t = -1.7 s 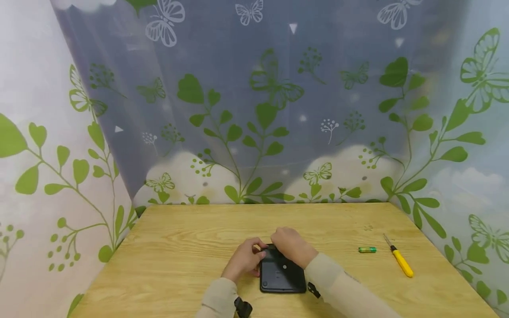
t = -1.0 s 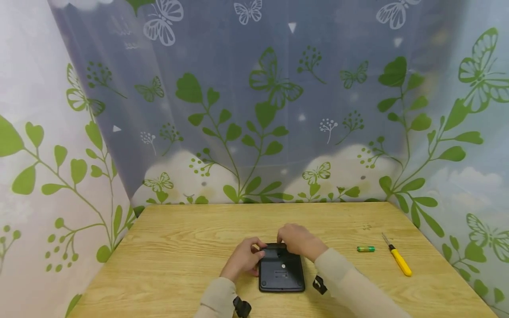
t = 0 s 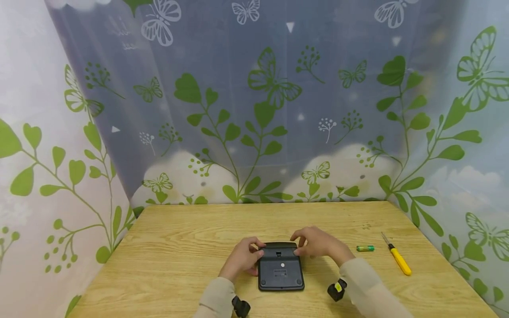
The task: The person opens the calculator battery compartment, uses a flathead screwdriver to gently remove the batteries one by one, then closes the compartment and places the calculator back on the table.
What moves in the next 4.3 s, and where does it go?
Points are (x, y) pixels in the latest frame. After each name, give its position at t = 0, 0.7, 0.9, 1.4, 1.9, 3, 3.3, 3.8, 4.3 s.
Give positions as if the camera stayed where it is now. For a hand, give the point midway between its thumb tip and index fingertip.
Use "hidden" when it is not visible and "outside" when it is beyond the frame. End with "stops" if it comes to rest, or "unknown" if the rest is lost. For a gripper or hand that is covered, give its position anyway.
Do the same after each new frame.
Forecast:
black desktop calculator: (281, 267) (281, 266) (281, 266) (281, 267) (280, 266) (282, 264) (282, 262) (282, 260) (280, 255)

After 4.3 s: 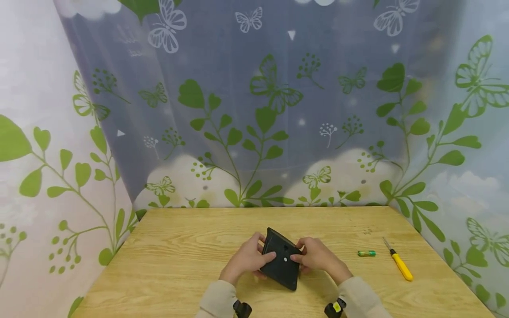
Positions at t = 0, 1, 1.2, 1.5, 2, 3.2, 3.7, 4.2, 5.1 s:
black desktop calculator: (281, 259) (278, 253) (276, 251) (275, 246) (281, 237) (283, 251) (279, 247) stops
left hand: (272, 244) (272, 238) (270, 236) (271, 234) (276, 239) (277, 239) (263, 231) stops
right hand: (291, 249) (289, 248) (288, 248) (288, 237) (288, 225) stops

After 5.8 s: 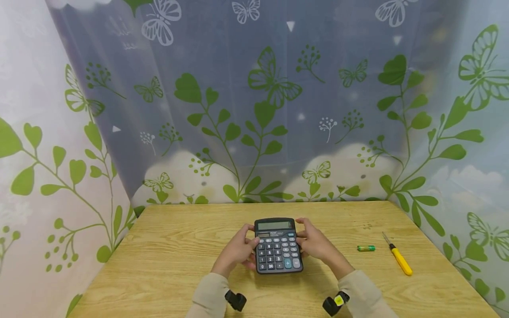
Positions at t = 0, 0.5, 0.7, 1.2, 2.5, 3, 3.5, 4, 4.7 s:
black desktop calculator: (278, 246) (279, 247) (279, 249) (280, 253) (282, 259) stops
left hand: (259, 229) (259, 232) (259, 234) (262, 239) (262, 247) (262, 247) (262, 243) stops
right hand: (294, 225) (295, 232) (295, 233) (296, 237) stops

